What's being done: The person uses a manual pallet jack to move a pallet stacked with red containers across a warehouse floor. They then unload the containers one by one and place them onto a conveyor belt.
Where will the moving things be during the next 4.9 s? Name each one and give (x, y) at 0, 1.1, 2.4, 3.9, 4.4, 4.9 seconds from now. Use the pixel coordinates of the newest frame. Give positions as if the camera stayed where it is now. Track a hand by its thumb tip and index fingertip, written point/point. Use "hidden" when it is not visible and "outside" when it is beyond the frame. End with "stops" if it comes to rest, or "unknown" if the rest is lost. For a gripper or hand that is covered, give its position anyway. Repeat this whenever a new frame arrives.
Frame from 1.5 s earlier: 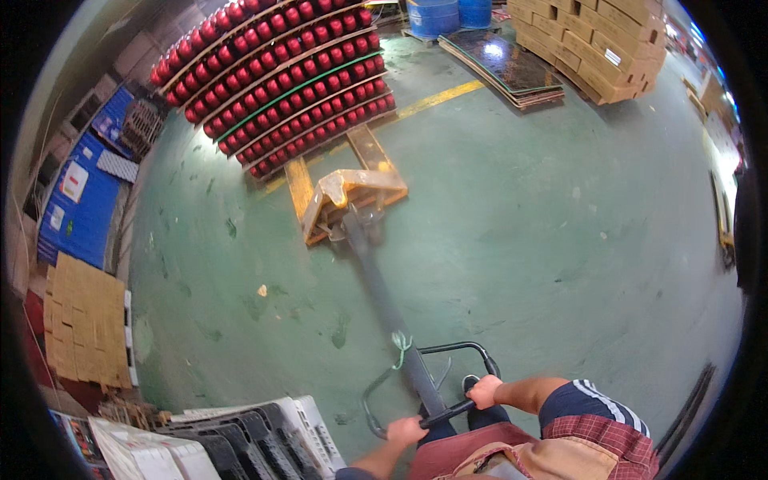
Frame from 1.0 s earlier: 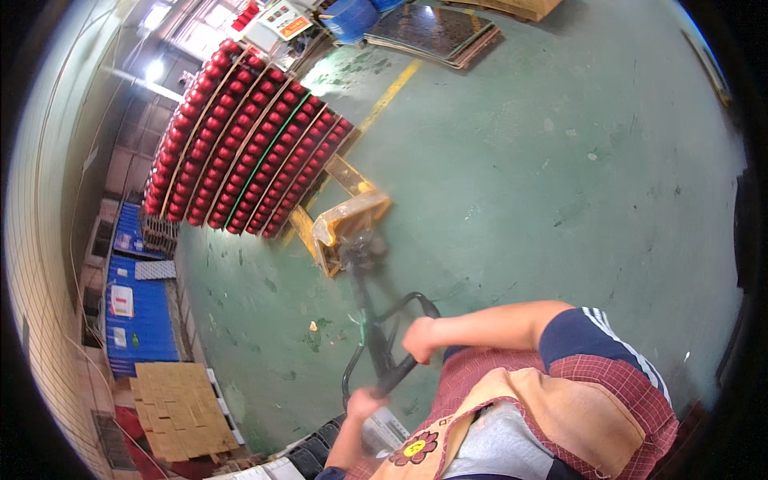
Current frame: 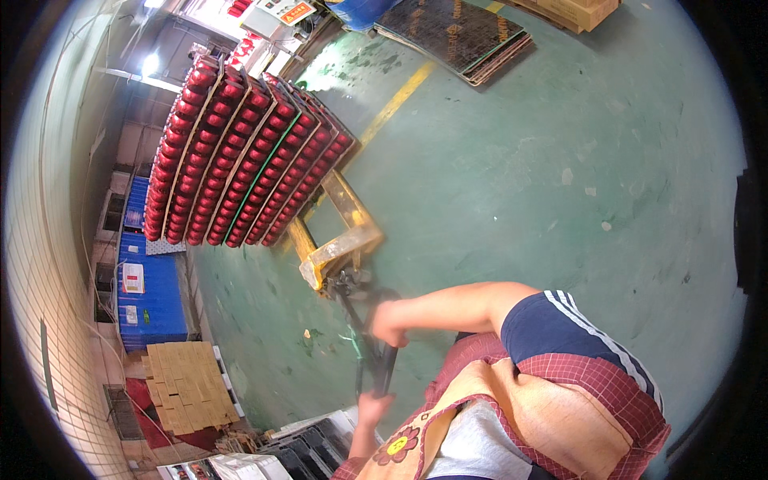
yellow manual pallet jack: (340, 269) (328, 265) (245, 321) (199, 323) (196, 322) (194, 317)
left hand: (391, 395)/(386, 400) (442, 392)/(433, 389) (240, 376)/(233, 375) (187, 354)/(201, 348) (188, 356)/(201, 347) (189, 360)/(203, 350)
right hand: (407, 340)/(401, 333) (456, 339)/(456, 335) (232, 282)/(233, 264) (196, 264)/(197, 253) (192, 267)/(198, 252) (191, 269)/(202, 250)

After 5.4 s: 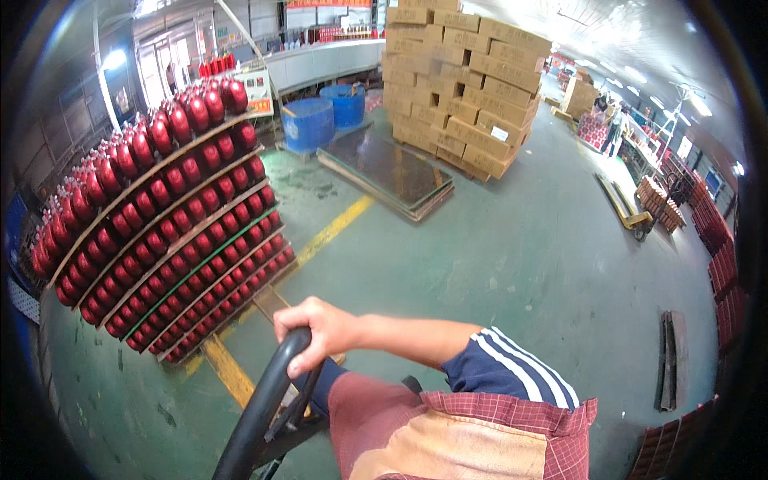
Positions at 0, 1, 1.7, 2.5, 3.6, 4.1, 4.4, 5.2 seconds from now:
yellow manual pallet jack: (286, 408) (378, 465) (333, 427) (360, 460) (359, 455) (362, 466) (333, 435) (352, 445)
right hand: (287, 375)/(290, 345) (524, 427)/(499, 416) (528, 472)/(519, 466) outside outside outside outside/(520, 479) outside

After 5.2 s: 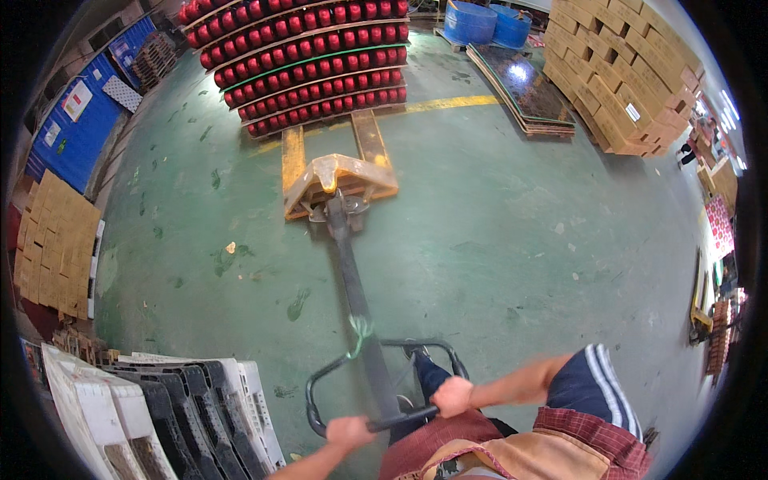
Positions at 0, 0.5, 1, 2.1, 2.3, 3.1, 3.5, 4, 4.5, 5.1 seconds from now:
yellow manual pallet jack: (336, 197) (330, 211) (330, 199) (341, 235) (340, 233) (372, 250) (359, 241) (281, 248) (292, 136) (262, 70)
tall pallet stack of red containers: (310, 54) (310, 54) (310, 54) (310, 54) (310, 54) (310, 54) (310, 54) (310, 54) (283, 0) (278, 7)
left hand: (377, 432)/(366, 425) (355, 420)/(339, 408) (376, 431)/(364, 425) (355, 420)/(343, 406) (357, 421)/(343, 407) (353, 438)/(335, 420) (336, 438)/(320, 423) (280, 426)/(254, 397) (148, 110)/(152, 112) (180, 175)/(170, 170)
right hand: (440, 415)/(443, 405) (439, 390)/(443, 376) (445, 410)/(447, 401) (440, 393)/(442, 378) (442, 394)/(445, 377) (440, 400)/(438, 387) (436, 403)/(441, 390) (423, 410)/(420, 375) (348, 49)/(353, 27) (361, 7)/outside

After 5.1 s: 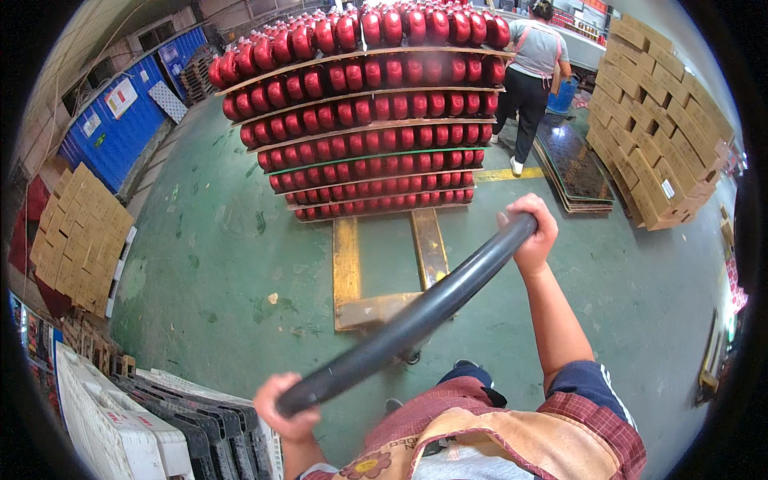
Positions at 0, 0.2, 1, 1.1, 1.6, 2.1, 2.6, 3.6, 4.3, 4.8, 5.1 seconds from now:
yellow manual pallet jack: (391, 319) (406, 289) (423, 253) (407, 256) (308, 316) (243, 327) (190, 307) (132, 283) (130, 258) (142, 253) (162, 246)
tall pallet stack of red containers: (366, 120) (380, 114) (411, 120) (407, 120) (381, 122) (359, 121) (315, 124) (239, 149) (216, 185) (204, 166) (192, 144)
left hand: (310, 414)/(279, 379) (365, 433)/(345, 428) (383, 401)/(367, 415) (354, 407)/(332, 415) (244, 394)/(232, 397) (167, 347)/(160, 348) (134, 336)/(128, 334) (107, 282)/(101, 273) (98, 282)/(97, 251) (97, 282)/(101, 252) (90, 263)/(92, 246)
right hand: (495, 214)/(509, 209) (456, 178)/(466, 171) (326, 159)/(334, 148) (309, 162)/(317, 150) (257, 168)/(259, 158) (222, 170)/(219, 163) (185, 182)/(188, 174) (173, 189)/(191, 173) (170, 198)/(177, 207) (166, 233)/(181, 240) (121, 333)/(127, 338)

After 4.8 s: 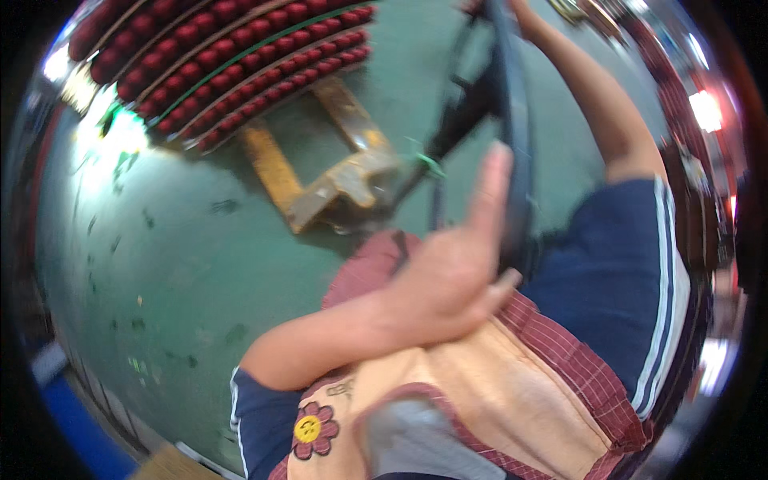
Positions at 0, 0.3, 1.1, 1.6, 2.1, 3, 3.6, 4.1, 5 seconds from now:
yellow manual pallet jack: (350, 196) (300, 208) (235, 270) (176, 281) (130, 301) (89, 341) (60, 360) (52, 325) (33, 292)
tall pallet stack of red containers: (228, 60) (188, 43) (119, 65) (88, 89) (68, 122) (29, 207) hidden hidden hidden
left hand: (507, 270)/(486, 140) (454, 326)/(484, 176) (177, 350)/(195, 327) (144, 392)/(155, 368) (98, 397)/(108, 379) (74, 401)/(79, 392) (57, 378)/(62, 374) (50, 364)/(50, 358) (29, 309)/(31, 308)
right hand: outside (592, 47)/(588, 59) (572, 379)/(571, 354) outside outside outside (86, 432)/(98, 440) (66, 407)/(75, 414) unknown

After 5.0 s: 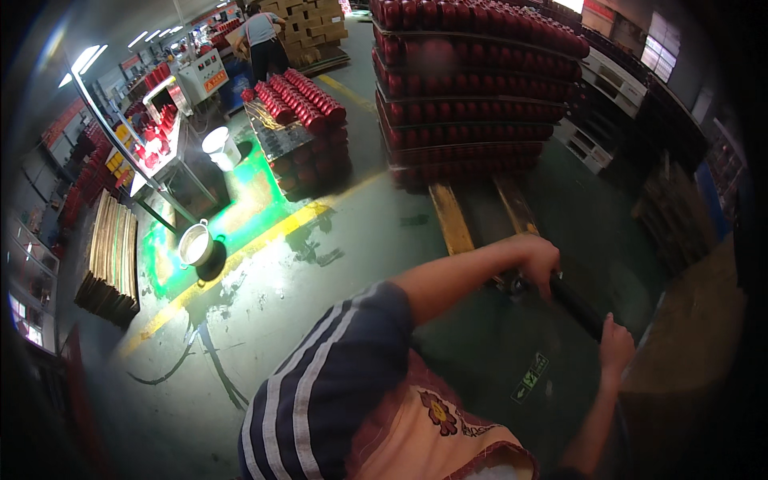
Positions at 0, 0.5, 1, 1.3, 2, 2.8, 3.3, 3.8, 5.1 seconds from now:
yellow manual pallet jack: (504, 266) (410, 298) (300, 364) (247, 374) (165, 372) (117, 373) (89, 364) (73, 380) hidden
tall pallet stack of red containers: (470, 90) (395, 102) (294, 163) (218, 168) (126, 226) (74, 280) (61, 326) (51, 359) hidden
left hand: (543, 299)/(543, 282) (424, 370)/(435, 350) (294, 413)/(310, 397) (238, 416)/(253, 402) (145, 399)/(161, 394) (104, 389)/(109, 383) (81, 387)/(85, 385) (70, 401)/(72, 397) unknown
right hand: (612, 314)/(608, 333) (525, 411)/(521, 426) outside outside (173, 463)/(191, 476) (112, 435)/(128, 450) (87, 427)/(97, 439) unknown

